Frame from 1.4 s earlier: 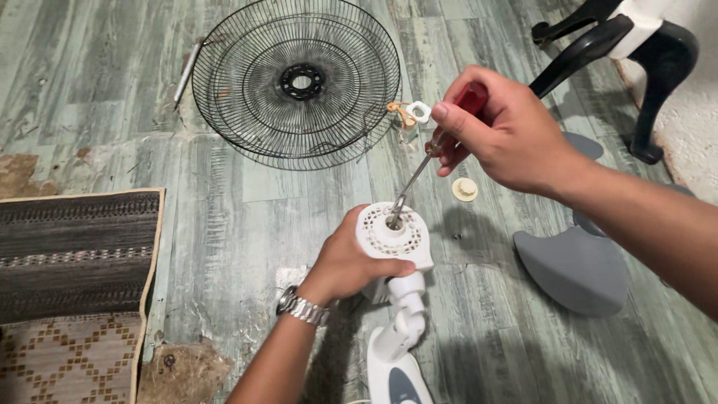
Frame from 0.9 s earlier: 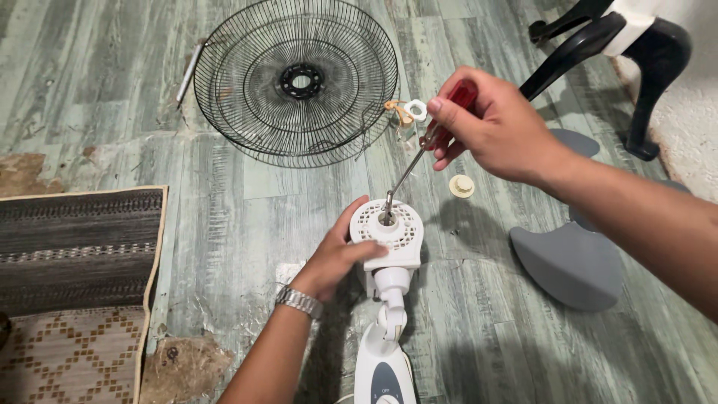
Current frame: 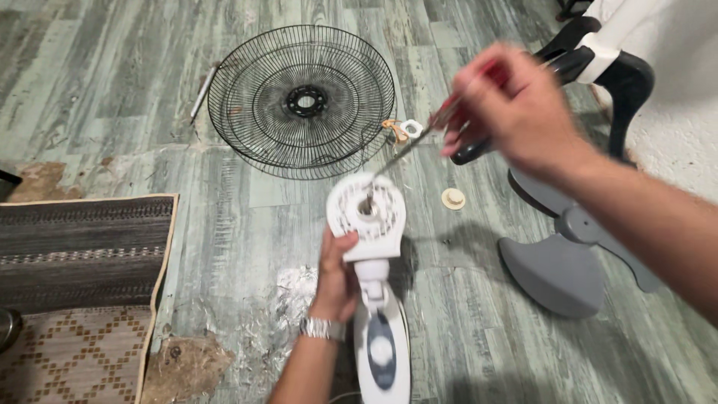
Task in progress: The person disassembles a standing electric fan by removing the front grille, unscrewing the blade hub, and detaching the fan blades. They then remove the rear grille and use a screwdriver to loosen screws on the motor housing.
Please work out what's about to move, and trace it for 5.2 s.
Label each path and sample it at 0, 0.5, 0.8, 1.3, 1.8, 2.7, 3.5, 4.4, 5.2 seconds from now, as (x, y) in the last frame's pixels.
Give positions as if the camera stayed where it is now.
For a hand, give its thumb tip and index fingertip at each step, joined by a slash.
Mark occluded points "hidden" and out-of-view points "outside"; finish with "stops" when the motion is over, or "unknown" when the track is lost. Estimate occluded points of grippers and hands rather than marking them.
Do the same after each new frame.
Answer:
white fan motor housing with control body: (370, 240) (365, 188) (365, 189) (360, 201) (341, 185) (299, 153) (340, 156) (340, 172) (342, 174)
red-handled screwdriver: (435, 121) (484, 39) (488, 86) (473, 116) (423, 98) (383, 81) (397, 50) (369, 10) (321, 76)
left hand: (351, 236)/(361, 217) (344, 188)/(314, 140) (344, 191)/(313, 135) (339, 207)/(299, 151) (319, 191)/(285, 144) (280, 153)/(256, 105) (325, 159)/(279, 109) (316, 172)/(288, 130) (320, 177)/(286, 133)
right hand: (467, 79)/(466, 85) outside (542, 66)/(546, 40) (525, 110)/(542, 75) (454, 103)/(464, 75) (393, 95)/(403, 66) (397, 65)/(429, 47) outside/(377, 66) outside/(442, 101)

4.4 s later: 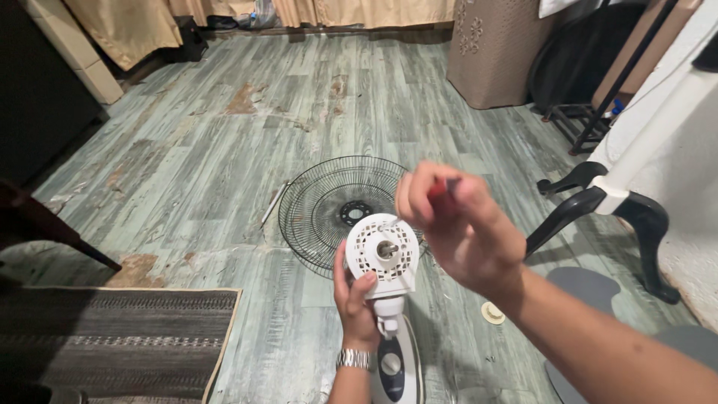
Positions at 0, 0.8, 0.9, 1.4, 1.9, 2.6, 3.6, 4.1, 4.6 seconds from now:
red-handled screwdriver: (432, 198) (398, 225) (404, 230) (430, 192) (404, 194) (411, 181) (403, 181) (411, 194) (400, 194)
left hand: (368, 274)/(344, 237) (372, 279)/(343, 240) (373, 280)/(343, 241) (365, 279)/(338, 245) (362, 273)/(337, 242) (364, 272)/(336, 241) (371, 271)/(341, 241) (375, 279)/(344, 250) (371, 280)/(341, 254)
right hand: (469, 184)/(434, 221) (458, 192)/(475, 243) (461, 210)/(488, 249) (388, 201)/(431, 175) (404, 205)/(386, 169) (411, 176)/(420, 134) (390, 173)/(406, 162) (428, 186)/(407, 164) (405, 186)/(403, 158)

